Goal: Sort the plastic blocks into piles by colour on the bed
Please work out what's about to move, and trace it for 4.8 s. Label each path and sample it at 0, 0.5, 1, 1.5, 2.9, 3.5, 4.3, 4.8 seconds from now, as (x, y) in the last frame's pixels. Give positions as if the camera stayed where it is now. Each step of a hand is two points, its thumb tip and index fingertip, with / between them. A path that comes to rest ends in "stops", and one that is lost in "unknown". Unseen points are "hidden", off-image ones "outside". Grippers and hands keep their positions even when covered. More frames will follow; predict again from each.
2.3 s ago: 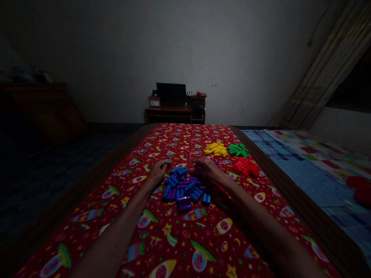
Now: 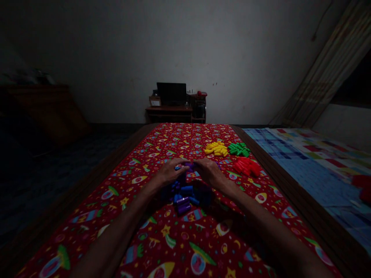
purple plastic block: (189, 166) (188, 163) (196, 166) (210, 160) hidden hidden hidden hidden
purple plastic block: hidden hidden hidden hidden (179, 172) (207, 166) hidden hidden
left hand: (186, 166)/(189, 164) (188, 166)/(190, 163) (192, 169)/(194, 164) (186, 170)/(187, 165) (184, 167)/(182, 159) (188, 166)/(189, 163) (184, 185)/(184, 183) (197, 183)/(199, 175)
right hand: (196, 168)/(194, 170) (222, 158)/(220, 161) (213, 158)/(213, 165) (212, 159)/(209, 157) (213, 160)/(212, 161) (209, 171)/(204, 170) (210, 168)/(211, 170) (219, 164)/(213, 164)

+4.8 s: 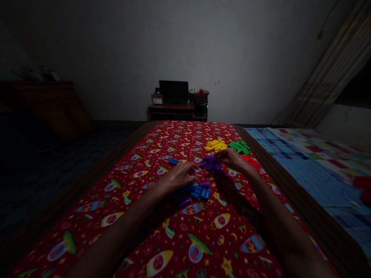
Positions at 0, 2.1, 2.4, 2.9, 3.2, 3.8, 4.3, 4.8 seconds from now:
purple plastic block: hidden hidden (166, 190) (166, 192) (162, 185) (208, 155) hidden hidden
bunch of blue plastic blocks: hidden (186, 188) (186, 188) (186, 188) (186, 188) (186, 188) (186, 188) (176, 183)
left hand: (197, 179)/(199, 171) (182, 178)/(183, 179) (167, 175)/(169, 175) (167, 196)/(168, 188) (170, 184)/(168, 185) (175, 176)/(177, 172) (165, 173)/(169, 170) (171, 164)/(173, 157)

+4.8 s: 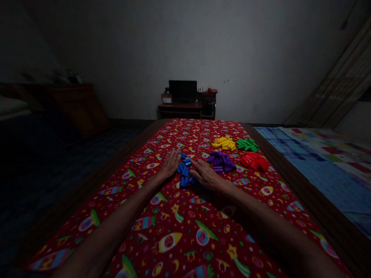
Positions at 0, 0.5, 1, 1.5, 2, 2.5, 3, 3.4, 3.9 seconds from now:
bunch of blue plastic blocks: (185, 171) (196, 188) (201, 188) (201, 189) (196, 189) (196, 189) (196, 189) (197, 186) (191, 190)
blue plastic block: hidden hidden (244, 185) (259, 189) (259, 189) (259, 189) hidden hidden hidden
blue plastic block: hidden hidden hidden (206, 186) (251, 185) (254, 187) stops
blue plastic block: hidden hidden (204, 174) (204, 174) (204, 174) (200, 177) (240, 172) (245, 174) (245, 174)
left hand: (180, 157)/(181, 151) (196, 172)/(203, 172) (196, 187)/(201, 179) (196, 185)/(200, 179) (194, 185)/(199, 180) (192, 183)/(196, 181) (193, 182)/(195, 183) (197, 180)/(196, 182) (192, 176)/(194, 175)
right hand: (190, 172)/(188, 162) (208, 198)/(202, 181) (241, 183)/(236, 178) (207, 196)/(201, 186) (246, 178)/(242, 176) (198, 184)/(191, 174) (235, 174)/(228, 171) (221, 178)/(216, 174) (235, 173)/(233, 167)

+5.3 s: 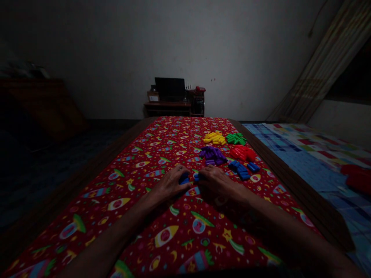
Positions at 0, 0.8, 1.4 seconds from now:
bunch of blue plastic blocks: (184, 179) (182, 184) (177, 182)
blue plastic block: (197, 178) (233, 173) hidden
blue plastic block: hidden (188, 179) (230, 168)
left hand: (191, 184)/(191, 176) (186, 179)/(189, 172) (177, 181)/(178, 172)
right hand: (199, 183)/(199, 179) (191, 193)/(185, 179) (231, 174)/(228, 165)

